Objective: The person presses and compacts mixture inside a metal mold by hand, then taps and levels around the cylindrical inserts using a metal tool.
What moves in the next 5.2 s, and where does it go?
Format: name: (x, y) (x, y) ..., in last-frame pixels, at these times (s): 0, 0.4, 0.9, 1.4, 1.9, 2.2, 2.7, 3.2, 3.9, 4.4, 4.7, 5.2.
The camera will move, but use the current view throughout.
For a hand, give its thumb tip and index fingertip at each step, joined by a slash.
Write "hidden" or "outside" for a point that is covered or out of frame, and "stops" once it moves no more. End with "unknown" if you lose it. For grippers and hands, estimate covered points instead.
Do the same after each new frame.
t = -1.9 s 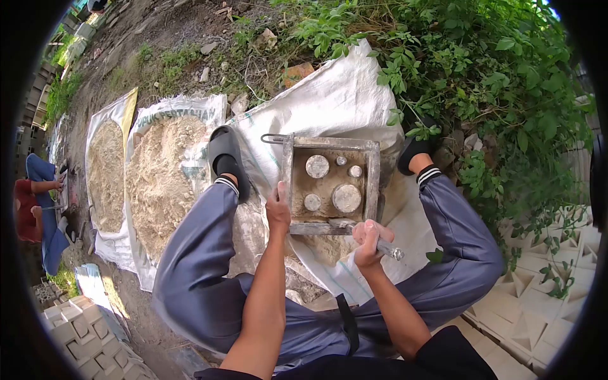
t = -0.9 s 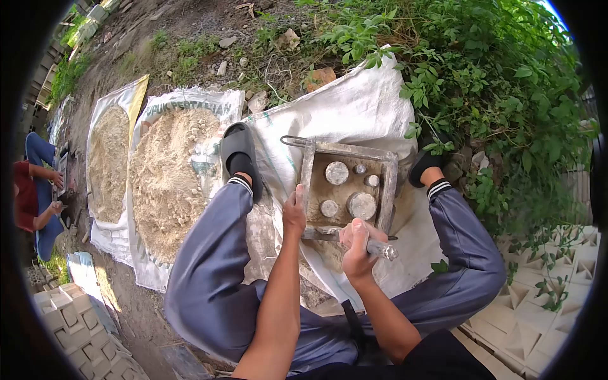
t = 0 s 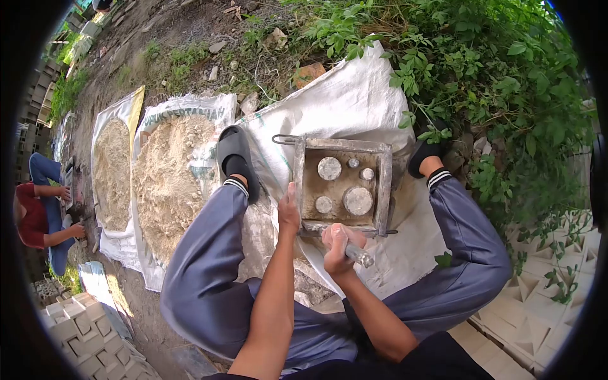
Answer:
metal hammer: (344, 246) (342, 228) (356, 243) (380, 251) (383, 252) (374, 249) (351, 246) (344, 245) (395, 248) (401, 247) (398, 249) (375, 246)
right hand: (336, 224)/(337, 247) (333, 209)/(334, 229) (352, 228)/(352, 245) (376, 235)/(373, 252) (376, 232)/(374, 253) (364, 228)/(362, 249) (340, 225)/(340, 246) (333, 229)/(336, 250) (387, 228)/(387, 249) (393, 224)/(393, 246) (389, 229)/(388, 249) (363, 231)/(365, 249)

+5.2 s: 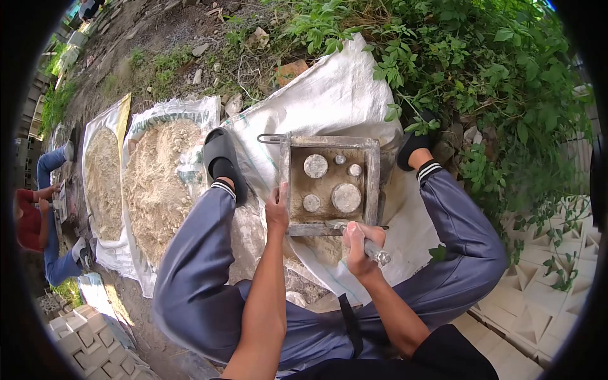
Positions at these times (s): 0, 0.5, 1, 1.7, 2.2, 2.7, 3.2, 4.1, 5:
metal hammer: (363, 243) (347, 241) (329, 249) (347, 237) (406, 217) (416, 219) (431, 219) (402, 226) (444, 248)
left hand: (283, 183)/(286, 190) (285, 185)/(287, 191) (284, 187)/(286, 191) (284, 184)/(285, 186) (287, 187)/(272, 180) (340, 234)/(324, 227) (353, 240)/(328, 224) (315, 235)/(321, 222) (318, 236)/(320, 225)
right hand: (350, 229)/(353, 247) (342, 227)/(346, 247) (318, 233)/(322, 249) (343, 219)/(346, 243) (405, 197)/(402, 216) (410, 205)/(406, 220) (427, 200)/(422, 216) (397, 216)/(390, 213) (463, 216)/(459, 236)

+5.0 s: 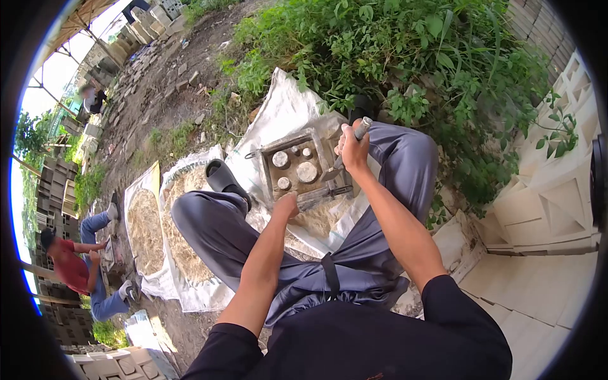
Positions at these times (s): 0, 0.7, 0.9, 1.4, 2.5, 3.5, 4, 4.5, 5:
metal hammer: (346, 152) (311, 148) (311, 144) (305, 139) (294, 176) (270, 182) (271, 180) (296, 180) (309, 171)
left hand: (294, 204)/(294, 198) (306, 203)/(299, 186) (310, 204)/(299, 184) (306, 202)/(296, 182) (261, 177)/(269, 182) (260, 177)/(268, 183) (258, 175)/(266, 180) (265, 174)/(260, 180) (267, 173)/(261, 183)
right hand: (343, 124)/(351, 138) (301, 133)/(303, 147) (301, 131)/(303, 143) (299, 123)/(304, 139) (289, 165)/(295, 179) (263, 173)/(269, 186) (267, 168)/(271, 183) (285, 170)/(289, 183) (300, 163)/(308, 178)

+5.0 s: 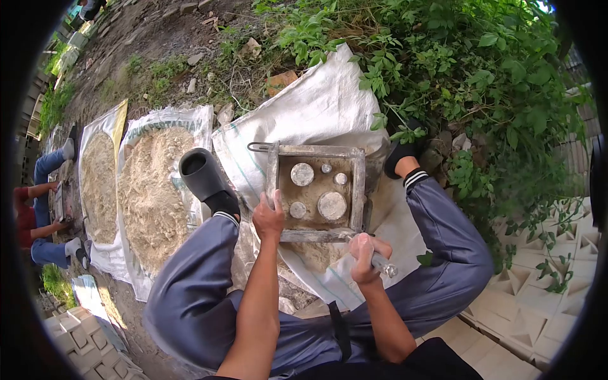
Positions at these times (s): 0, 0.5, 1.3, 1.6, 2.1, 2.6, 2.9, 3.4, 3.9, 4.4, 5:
metal hammer: (368, 253) (357, 245) (320, 243) (314, 243) (302, 245) (323, 257) (340, 246) (364, 251) (305, 253) (312, 247) (328, 258)
left hand: (279, 191)/(263, 194) (277, 192)/(264, 194) (266, 187)/(272, 190) stops
right hand: (359, 238)/(360, 257) (355, 231)/(356, 252) (317, 228)/(322, 249) (308, 225)/(312, 249) (299, 230)/(304, 251) (317, 242)/(320, 257) (338, 230)/(337, 250) (364, 232)/(362, 253) (292, 238)/(299, 254) (302, 232)/(303, 250) (317, 238)/(318, 259)

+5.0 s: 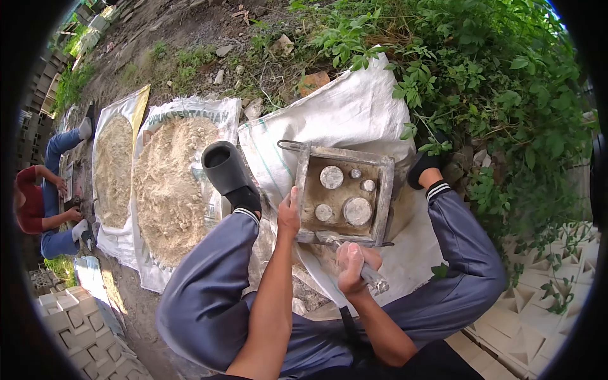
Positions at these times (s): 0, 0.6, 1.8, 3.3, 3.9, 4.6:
metal hammer: (358, 263) (386, 261) (371, 262) (386, 257) (361, 249) (333, 269)
right hand: (350, 243)/(347, 264) (376, 244)/(375, 262) (362, 241)/(359, 260) (382, 243)/(381, 261) (356, 235)/(359, 255) (314, 249)/(321, 260)

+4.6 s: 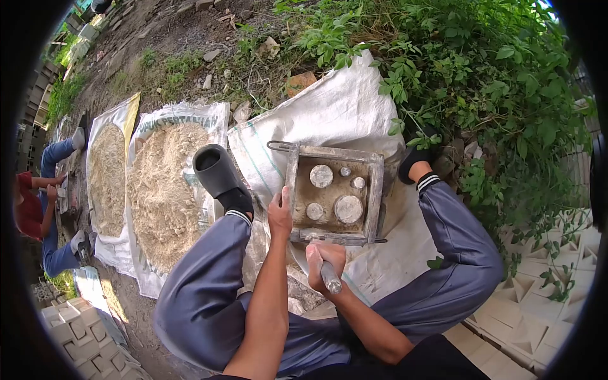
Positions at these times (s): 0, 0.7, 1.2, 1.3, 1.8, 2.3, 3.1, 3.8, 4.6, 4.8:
metal hammer: (324, 266) (317, 254) (318, 243) (324, 240) (367, 249) (384, 249) (364, 256) (337, 252) (391, 236) (390, 218)
left hand: (285, 189)/(287, 194) (284, 188)/(286, 191) (287, 188)/(286, 190) (287, 185)/(283, 188) (302, 244)/(297, 205) (296, 197)/(278, 181) (289, 192)/(290, 198) (289, 193)/(292, 196) (291, 190)/(283, 189) (296, 195)/(287, 179)
right hand: (304, 247)/(312, 257) (301, 236)/(307, 249) (309, 228)/(309, 238) (314, 223)/(314, 235) (360, 230)/(359, 247) (377, 231)/(374, 248) (353, 240)/(355, 259) (332, 237)/(335, 255) (378, 213)/(380, 242) (387, 190)/(388, 214)

